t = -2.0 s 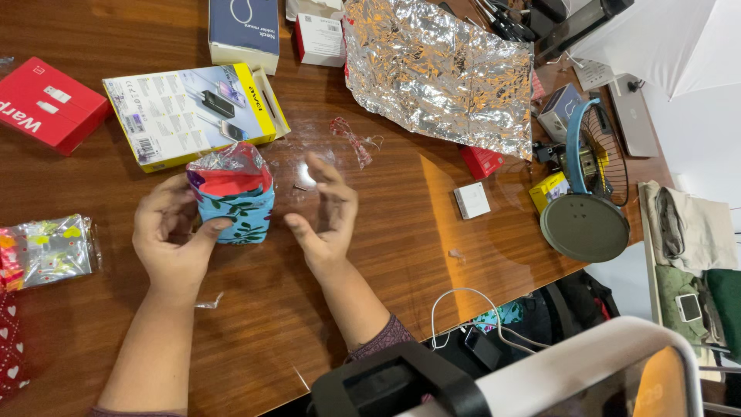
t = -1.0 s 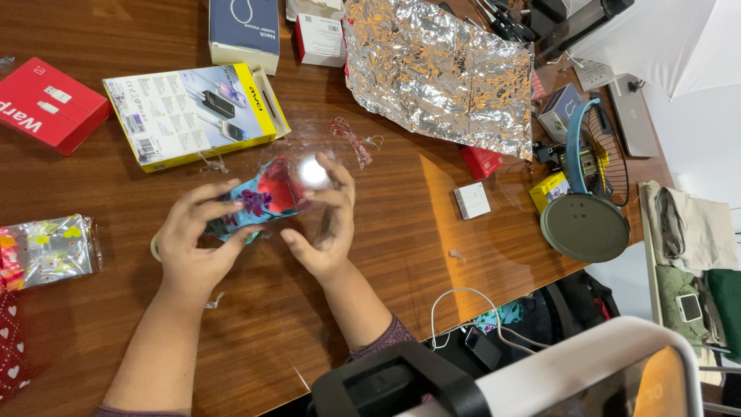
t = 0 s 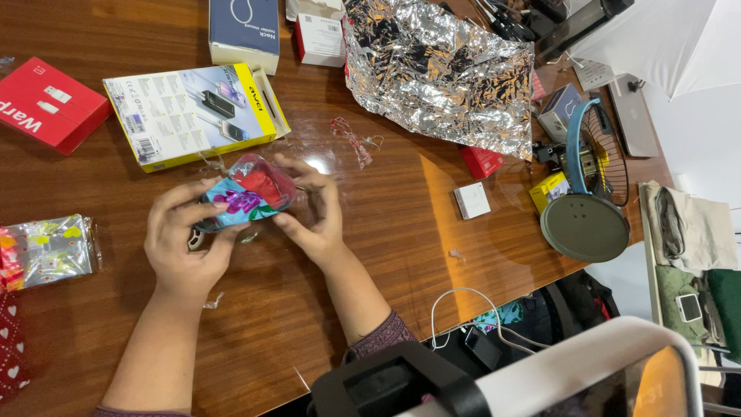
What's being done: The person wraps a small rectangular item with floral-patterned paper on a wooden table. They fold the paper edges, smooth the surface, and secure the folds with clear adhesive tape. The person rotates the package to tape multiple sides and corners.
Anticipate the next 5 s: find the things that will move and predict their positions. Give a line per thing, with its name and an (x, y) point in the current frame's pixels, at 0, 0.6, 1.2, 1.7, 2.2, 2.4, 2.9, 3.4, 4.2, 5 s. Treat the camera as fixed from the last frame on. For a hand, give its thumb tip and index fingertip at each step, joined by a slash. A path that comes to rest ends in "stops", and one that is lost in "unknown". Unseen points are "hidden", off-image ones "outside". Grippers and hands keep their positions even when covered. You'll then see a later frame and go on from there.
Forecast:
box wrapped in blue floral paper: (245, 196) (249, 195) (245, 204) (253, 207) (275, 223) (271, 220) (238, 203) (240, 207) (247, 213) (248, 214)
left hand: (247, 219)/(218, 206) (244, 211)/(214, 188) (244, 218)/(228, 203) (252, 220)/(242, 197) (281, 243)/(269, 224) (274, 234)/(259, 221) (230, 208)/(219, 203) (230, 212)/(202, 196) (237, 214)/(227, 212) (241, 217)/(234, 196)
right hand: (276, 218)/(295, 184) (271, 210)/(279, 189) (267, 217)/(271, 204) (272, 218)/(277, 181) (286, 208)/(294, 208) (322, 196)/(318, 195) (261, 211)/(262, 199) (261, 210)/(267, 202) (268, 205)/(271, 194) (261, 210)/(262, 198)

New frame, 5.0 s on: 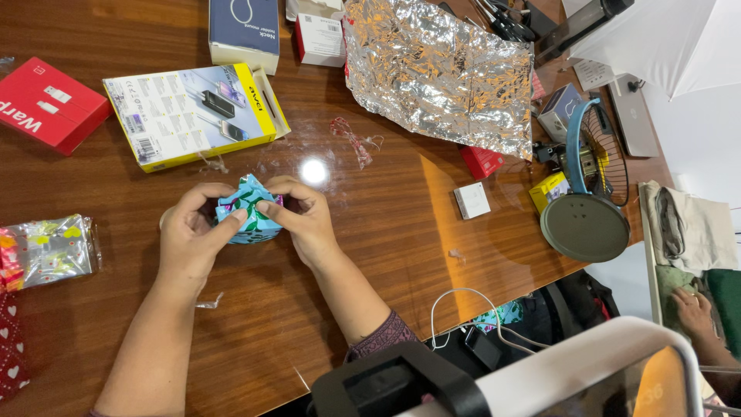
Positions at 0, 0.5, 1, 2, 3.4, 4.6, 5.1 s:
left hand: (242, 216)/(236, 195) (244, 213)/(235, 200) (230, 207)/(218, 204) (237, 215)/(236, 206) (233, 226)/(241, 221) (230, 221)/(237, 205) (240, 224)/(236, 206)
right hand: (262, 209)/(264, 197) (269, 218)/(265, 190) (251, 215)/(252, 204) (272, 212)/(264, 204) (274, 221)/(265, 220) (271, 235)/(255, 212) (264, 218)/(258, 198)

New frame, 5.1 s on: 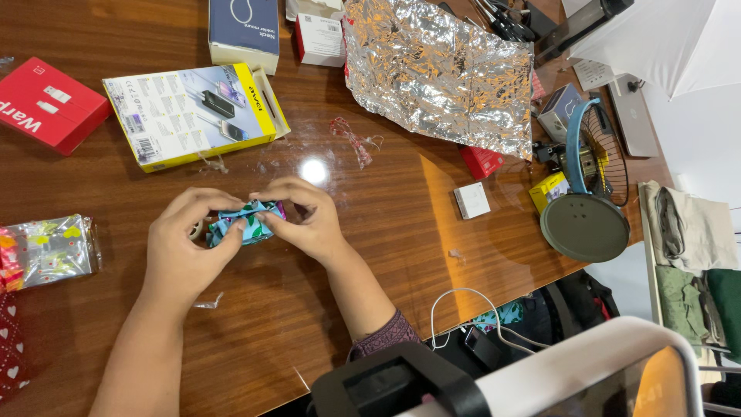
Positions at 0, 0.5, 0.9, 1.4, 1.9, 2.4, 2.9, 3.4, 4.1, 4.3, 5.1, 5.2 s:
box wrapped in blue floral paper: (248, 225) (250, 226) (254, 226) (250, 227) (248, 227) (250, 227) (252, 227) (255, 224) (249, 217) (159, 187) (159, 173) (167, 169)
left hand: (240, 224)/(236, 206) (233, 219)/(234, 210) (233, 220)/(241, 221) (237, 221)/(230, 214) (248, 225)/(241, 212) (250, 227)/(248, 217) (245, 228)/(245, 218) (250, 251)/(239, 221) (248, 237)/(244, 211) (148, 210)/(104, 197) (163, 192)/(120, 185) (173, 186)/(131, 180)
right hand: (263, 218)/(257, 198) (277, 215)/(265, 202) (281, 212)/(269, 213) (261, 217)/(280, 199) (260, 216)/(280, 202) (265, 222)/(260, 211) (260, 250)/(263, 218) (264, 247)/(260, 221) (261, 230)/(263, 209) (275, 211)/(292, 178) (211, 231)/(213, 223) (210, 233)/(213, 225)

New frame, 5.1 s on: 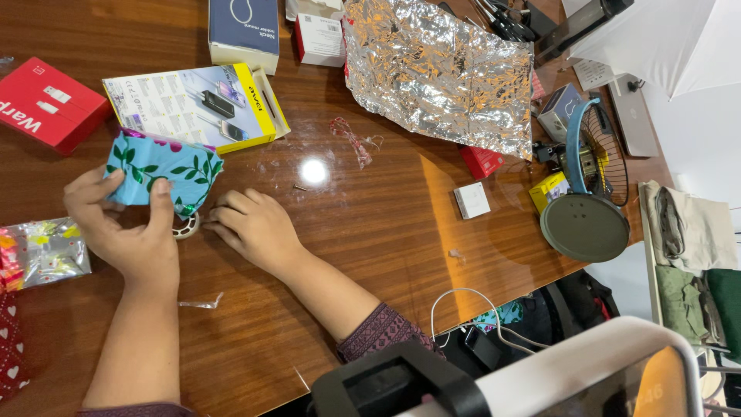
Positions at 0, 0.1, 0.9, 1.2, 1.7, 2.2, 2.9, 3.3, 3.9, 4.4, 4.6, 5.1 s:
box wrapped in blue floral paper: (162, 173) (170, 168) (194, 167) (203, 167) (220, 176) (236, 189) (233, 185) (230, 181) (239, 181) (242, 181) (246, 183) (251, 185)
roll of clear tape: (183, 224) (185, 224) (205, 251) (211, 250) (219, 239) (272, 243) (269, 236) (267, 244) (280, 238) (282, 238) (289, 245) (306, 242)
yellow and white product box: (190, 112) (195, 109) (201, 96) stops
left hand: (166, 191)/(124, 184) (176, 186)/(134, 179) (206, 186)/(189, 182) (212, 187)/(198, 181) (220, 203)/(217, 188) (250, 235)/(259, 222) (243, 228)/(256, 211) (243, 229)/(255, 214) (267, 233)/(264, 229) (263, 237)/(265, 229) (268, 243)/(269, 236) (270, 243)/(275, 237)
right hand: (213, 230)/(215, 222) (212, 232)/(215, 224) (225, 248)/(225, 240) (246, 266)/(247, 258) (242, 249)/(246, 233) (283, 237)/(288, 226) (286, 238)/(289, 227) (283, 245)/(296, 232) (288, 229)/(296, 217) (294, 232)/(297, 218) (299, 226)/(299, 214) (298, 220)/(299, 209)

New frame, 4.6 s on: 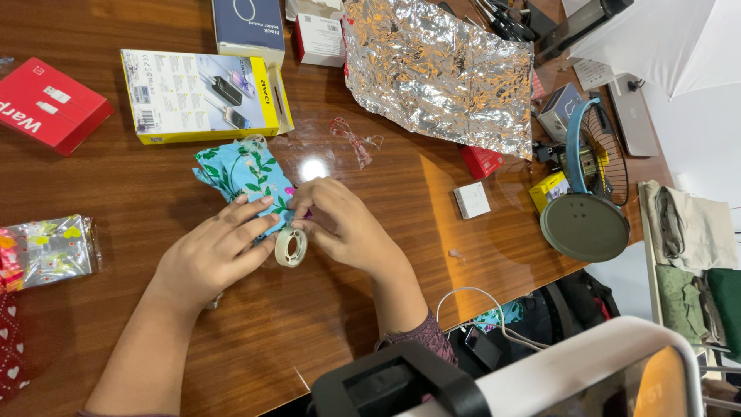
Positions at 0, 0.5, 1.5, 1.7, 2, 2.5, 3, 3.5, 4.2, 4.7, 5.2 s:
box wrapped in blue floral paper: (247, 184) (251, 186) (260, 205) (268, 221) (280, 197) (272, 199) (266, 204) (245, 236) (242, 234) (251, 228) (251, 236)
roll of clear tape: (291, 247) (307, 244) (300, 237) (276, 229) (256, 208) (241, 222) (234, 231) (213, 193) (212, 185) (241, 184) (233, 197)
left hand: (268, 244)/(270, 238) (271, 245)/(276, 238) (263, 239)/(266, 236) (250, 243)/(252, 232) (250, 233)/(235, 212) (241, 231)/(226, 226) (237, 236)/(214, 218) (200, 235)/(168, 192) (237, 226)/(193, 169) (243, 223)/(218, 205) (236, 230)/(239, 223)
right hand: (300, 227)/(300, 215) (299, 222)/(300, 210) (311, 228)/(280, 208) (299, 254)/(269, 204) (277, 229)/(277, 188) (262, 230)/(265, 195) (262, 224)/(269, 192) (247, 262)/(255, 213) (249, 260)/(244, 211) (267, 218)/(266, 209) (266, 225)/(260, 218)

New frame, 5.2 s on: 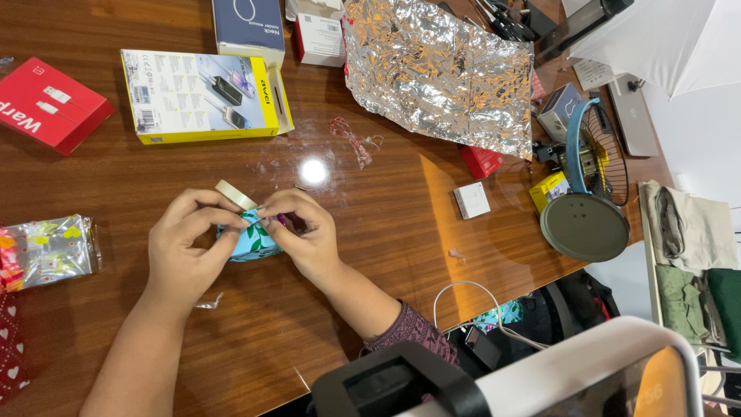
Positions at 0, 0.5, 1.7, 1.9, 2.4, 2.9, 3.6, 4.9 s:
box wrapped in blue floral paper: (252, 235) (251, 236) (253, 231) (252, 230) (257, 224) (240, 205) (235, 205) (241, 205)
roll of clear tape: (235, 196) (242, 195) (251, 193) (245, 198) (259, 194) (279, 204) (281, 219) (284, 226)
left hand: (238, 229)/(241, 222) (248, 233)/(232, 216) (240, 223)/(237, 217) (237, 226)/(234, 218) (262, 240)/(249, 214) (251, 220)/(249, 217) (243, 220)/(230, 210) (242, 219)/(232, 213)
right hand: (267, 224)/(262, 217) (264, 227)/(271, 214) (264, 249)/(266, 207) (261, 245)/(264, 206) (265, 228)/(271, 200) (280, 218)/(289, 209) (288, 225)/(293, 220) (290, 232)/(295, 228)

